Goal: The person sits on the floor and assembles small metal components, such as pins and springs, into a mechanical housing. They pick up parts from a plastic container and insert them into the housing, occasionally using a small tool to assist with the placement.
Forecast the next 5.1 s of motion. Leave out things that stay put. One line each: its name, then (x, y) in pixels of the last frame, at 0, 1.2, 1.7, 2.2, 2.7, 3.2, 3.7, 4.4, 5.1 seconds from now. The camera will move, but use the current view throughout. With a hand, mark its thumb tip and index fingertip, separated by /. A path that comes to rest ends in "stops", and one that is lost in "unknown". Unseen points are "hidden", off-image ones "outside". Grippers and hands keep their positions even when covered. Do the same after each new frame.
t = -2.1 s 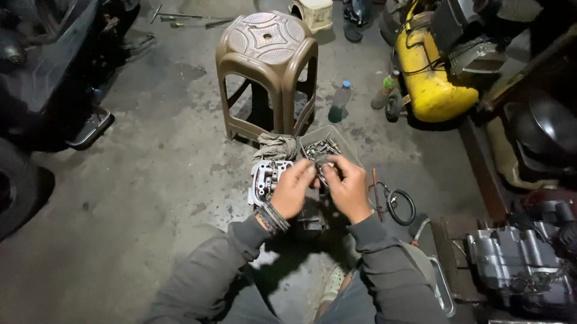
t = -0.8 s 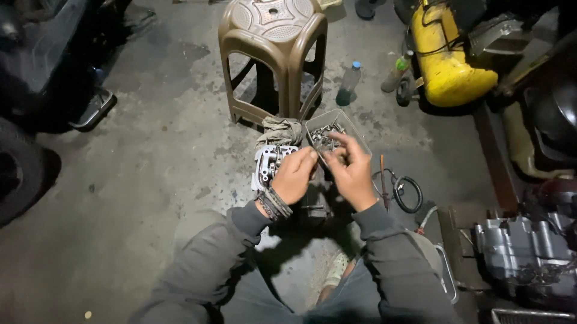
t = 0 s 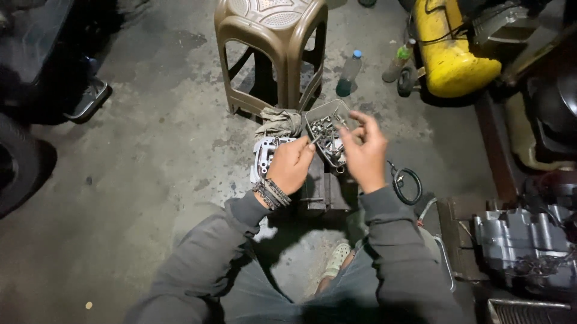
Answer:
small piece of sandpaper: (352, 124) (331, 134) (334, 136) (326, 140) (326, 140) (327, 136) (334, 137) (342, 130) (344, 135)
left hand: (310, 144)/(306, 160) (309, 141)/(301, 145) (326, 151)/(318, 151) (328, 156)/(319, 163) (321, 150)/(313, 156) (315, 150)/(306, 153) (320, 158)/(314, 155) (310, 148)/(320, 153) (323, 154)/(323, 149)
right hand: (343, 130)/(350, 114) (338, 141)/(338, 126) (339, 139)/(329, 135) (332, 144)/(329, 123) (330, 146)/(332, 119) (335, 141)/(344, 112) (335, 142)/(340, 114) (347, 135)/(341, 121) (336, 143)/(336, 130)

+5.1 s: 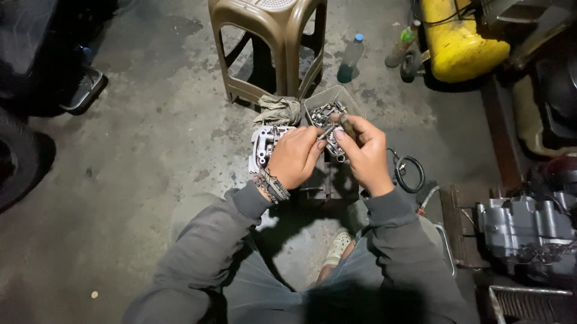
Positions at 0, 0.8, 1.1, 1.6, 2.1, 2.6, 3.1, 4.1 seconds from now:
short steel pin: (325, 133) (318, 129) (317, 130) (313, 127) (310, 119) (325, 133) (323, 129) (317, 130)
small piece of sandpaper: (344, 122) (328, 129) (330, 123) (324, 122) (346, 108) (339, 124) (335, 121) (357, 107)
left hand: (323, 142)/(323, 137) (317, 139)/(319, 133) (321, 139)/(317, 133) (315, 132)/(316, 128) (296, 120)/(307, 134) (322, 139)/(325, 149) (317, 134)/(320, 153) (310, 134)/(309, 156)
right hand: (337, 130)/(336, 117) (333, 131)/(322, 115) (337, 128)/(332, 110) (336, 125)/(327, 109) (347, 115)/(342, 101) (333, 130)/(331, 131) (342, 123)/(331, 108) (352, 116)/(353, 95)

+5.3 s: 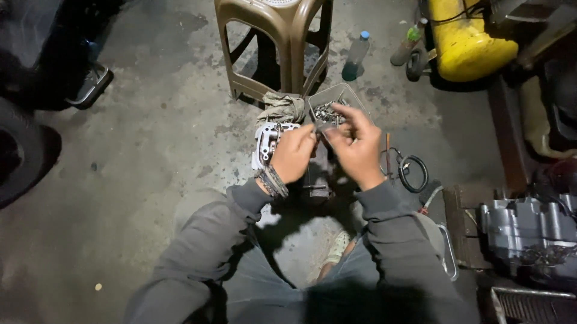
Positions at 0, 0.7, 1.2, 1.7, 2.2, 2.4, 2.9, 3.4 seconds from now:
short steel pin: (316, 130) (312, 124) (329, 132) (320, 126) (321, 131) (321, 131) (315, 130) (320, 133)
small piece of sandpaper: (325, 128) (348, 107) (345, 120) (329, 120) (335, 116) (327, 121) (333, 118) (322, 128)
left hand: (313, 135)/(311, 149) (311, 135)/(309, 150) (322, 139)/(325, 148) (313, 130)/(320, 141) (314, 133)/(321, 149) (316, 134)/(322, 151) (313, 133)/(321, 145) (316, 137)/(319, 147)
right hand: (327, 127)/(334, 106) (353, 110)/(345, 104) (335, 125)/(334, 124) (335, 120)/(328, 117) (347, 119)/(335, 116) (335, 121)/(324, 117) (344, 120)/(332, 110) (329, 127)/(323, 120)

